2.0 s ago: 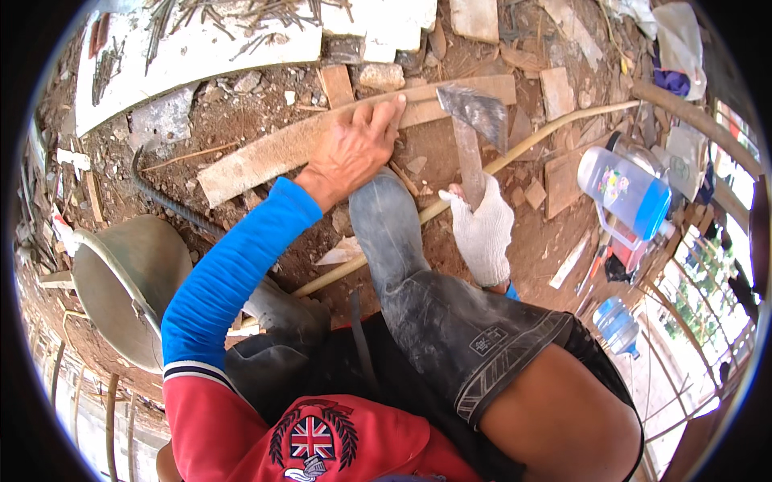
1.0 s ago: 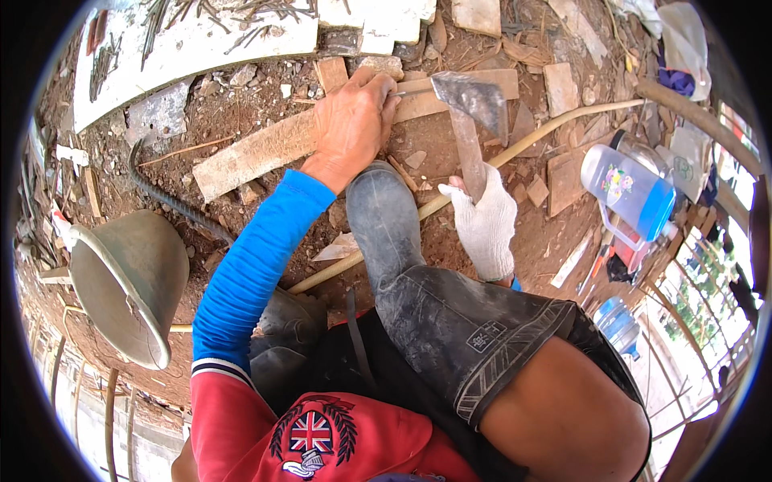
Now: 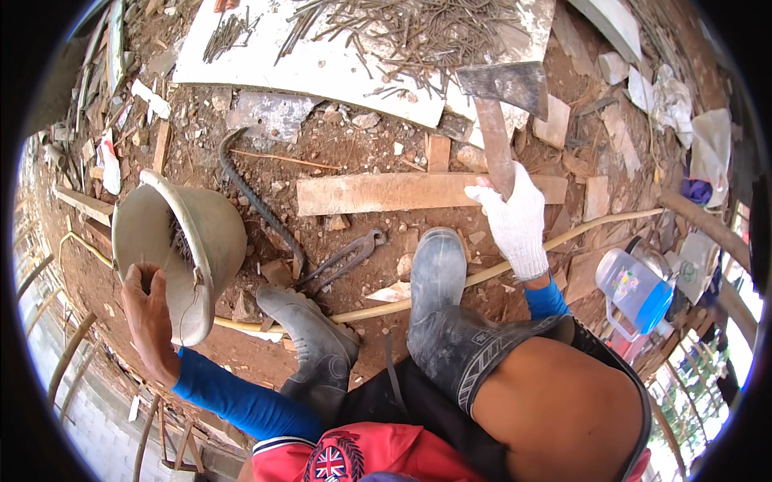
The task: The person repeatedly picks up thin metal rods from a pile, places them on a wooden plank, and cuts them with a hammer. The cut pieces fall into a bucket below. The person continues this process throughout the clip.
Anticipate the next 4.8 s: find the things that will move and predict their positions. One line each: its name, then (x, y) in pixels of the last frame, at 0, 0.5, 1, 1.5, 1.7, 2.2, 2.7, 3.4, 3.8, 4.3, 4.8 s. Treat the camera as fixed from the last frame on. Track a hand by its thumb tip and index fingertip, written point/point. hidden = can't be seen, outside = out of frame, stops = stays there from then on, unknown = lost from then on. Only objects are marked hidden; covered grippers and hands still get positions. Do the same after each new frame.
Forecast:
hatchet with wooden handle: (493, 127) (541, 145) (531, 134) (517, 121) (517, 121) (517, 121) (517, 121) (573, 188) (525, 223) (542, 222) (522, 213)
thin rusty nail: hidden hidden hidden (441, 74) (437, 72) (440, 83) (452, 84) (495, 192) (489, 191) (493, 187) (486, 190)
left hand: (153, 273)/(149, 270) (390, 97)/(395, 74) (406, 92)/(407, 74) (427, 78)/(419, 71) (437, 92)/(425, 86) (425, 103)/(420, 101) (431, 104)/(426, 101) (472, 206)/(476, 195) (466, 228)/(478, 191) (467, 220)/(475, 183) (464, 220)/(475, 186)
right hand: (473, 185)/(493, 171) (517, 187)/(522, 188) (499, 118)/(518, 109) (469, 34)/(481, 31) (463, 59)/(481, 53) (488, 110)/(504, 113) (502, 134)/(511, 123) (526, 228)/(546, 221) (495, 271)/(513, 255) (507, 263)/(532, 240) (498, 257)/(522, 235)

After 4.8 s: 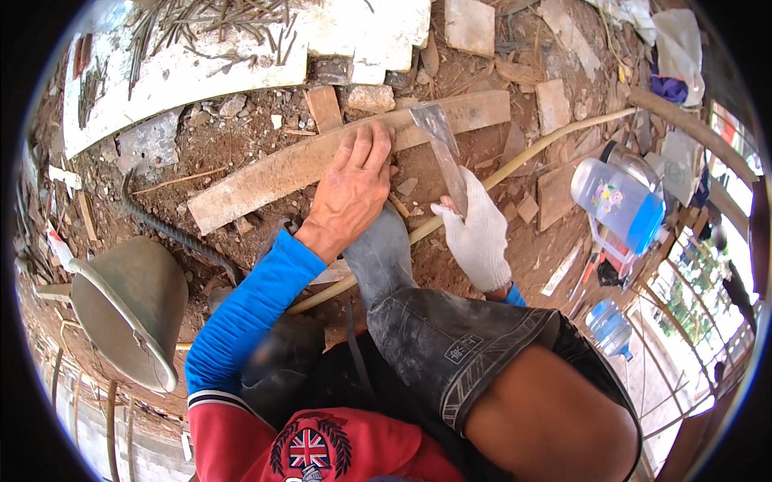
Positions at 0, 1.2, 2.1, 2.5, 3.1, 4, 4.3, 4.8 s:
hatchet with wooden handle: (444, 151) (460, 157) (474, 161) (464, 161) (449, 165) (472, 65) (473, 45) (461, 21)
thin rusty nail: (404, 128) (410, 120) (416, 132) (416, 131) (252, 213) (110, 328) hidden hidden
left hand: (388, 169)/(389, 127) (392, 167)/(391, 128) (393, 177)/(393, 141) (393, 177)/(393, 142) (407, 172)/(406, 147) (116, 353)/(116, 351) (97, 311)/(92, 307) (341, 113)/(329, 103)
right hand: (442, 201)/(466, 168) (447, 199)/(471, 167) (456, 215)/(481, 179) (447, 211)/(471, 181) (444, 205)/(465, 172) (468, 99)/(472, 100) (481, 56)/(508, 31) outside

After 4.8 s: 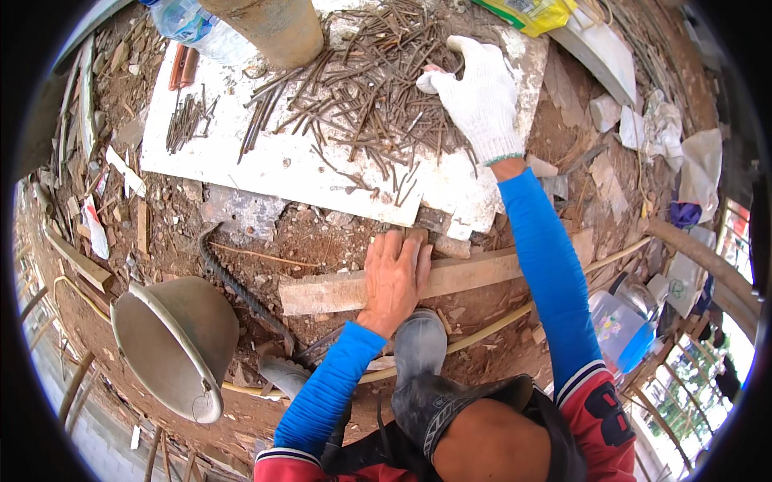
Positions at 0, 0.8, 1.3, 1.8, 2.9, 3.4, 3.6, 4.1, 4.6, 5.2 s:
hatchet with wooden handle: (545, 223) (545, 223) (545, 223) (545, 223) (545, 240) (546, 265) (511, 305) (501, 305) (506, 298) (522, 256)
thin rusty nail: hidden (432, 30) (493, 157) (479, 224) (472, 254) (471, 256) (476, 258) (474, 256) (332, 319) (161, 373)
left hand: (426, 249)/(419, 239) (432, 252)/(425, 246) (427, 241)/(425, 236) (423, 250)/(425, 236) (442, 280)/(458, 254) (440, 281)/(456, 255) (444, 282)/(460, 258) (441, 278)/(455, 254) (450, 260)/(453, 244) (147, 387)/(140, 383)
right hand: (427, 72)/(457, 42) (452, 34)/(446, 22) (522, 170)/(523, 157) (508, 231)/(507, 225) (526, 241)/(553, 234) (515, 282)/(541, 277) (482, 333)/(502, 322) (472, 328)/(496, 318) (474, 324)/(488, 314) (495, 281)/(505, 277)

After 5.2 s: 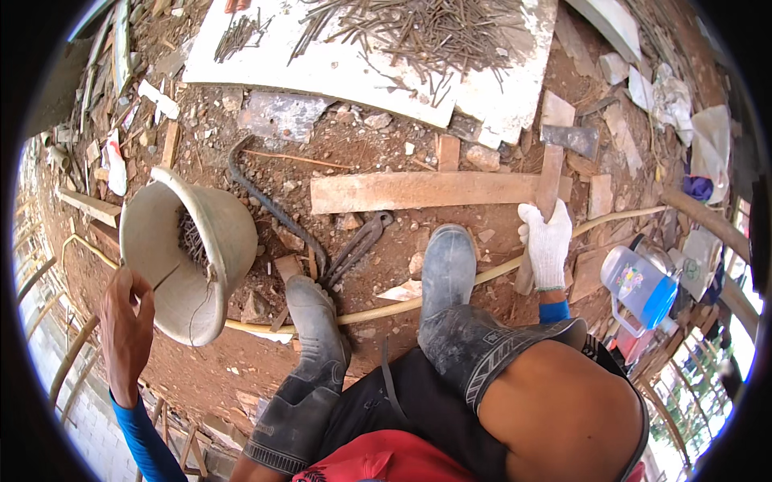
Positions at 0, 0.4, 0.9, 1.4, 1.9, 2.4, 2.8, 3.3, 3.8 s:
hatchet with wooden handle: (550, 178) (563, 186) (560, 214) stops
long rusty nail: hidden hidden hidden (329, 4) (329, 4) (329, 4) (334, 10) outside (354, 6)
left hand: (145, 292)/(138, 286) (216, 256)/(206, 243) (317, 43)/(304, 36) (317, 45)/(307, 35) (309, 50)/(302, 35) (322, 44)/(313, 47) (323, 44)/(310, 40) (309, 43)/(308, 35) (305, 54)/(301, 32)
right hand: (525, 206)/(534, 205) (563, 194)/(590, 182) (410, 29)/(410, 10) (355, 10)/(350, 4) (355, 23)/(345, 20) (380, 12)/(380, 4) (355, 18)/(360, 10) (382, 4)/(371, 19) (369, 18)/(372, 14)

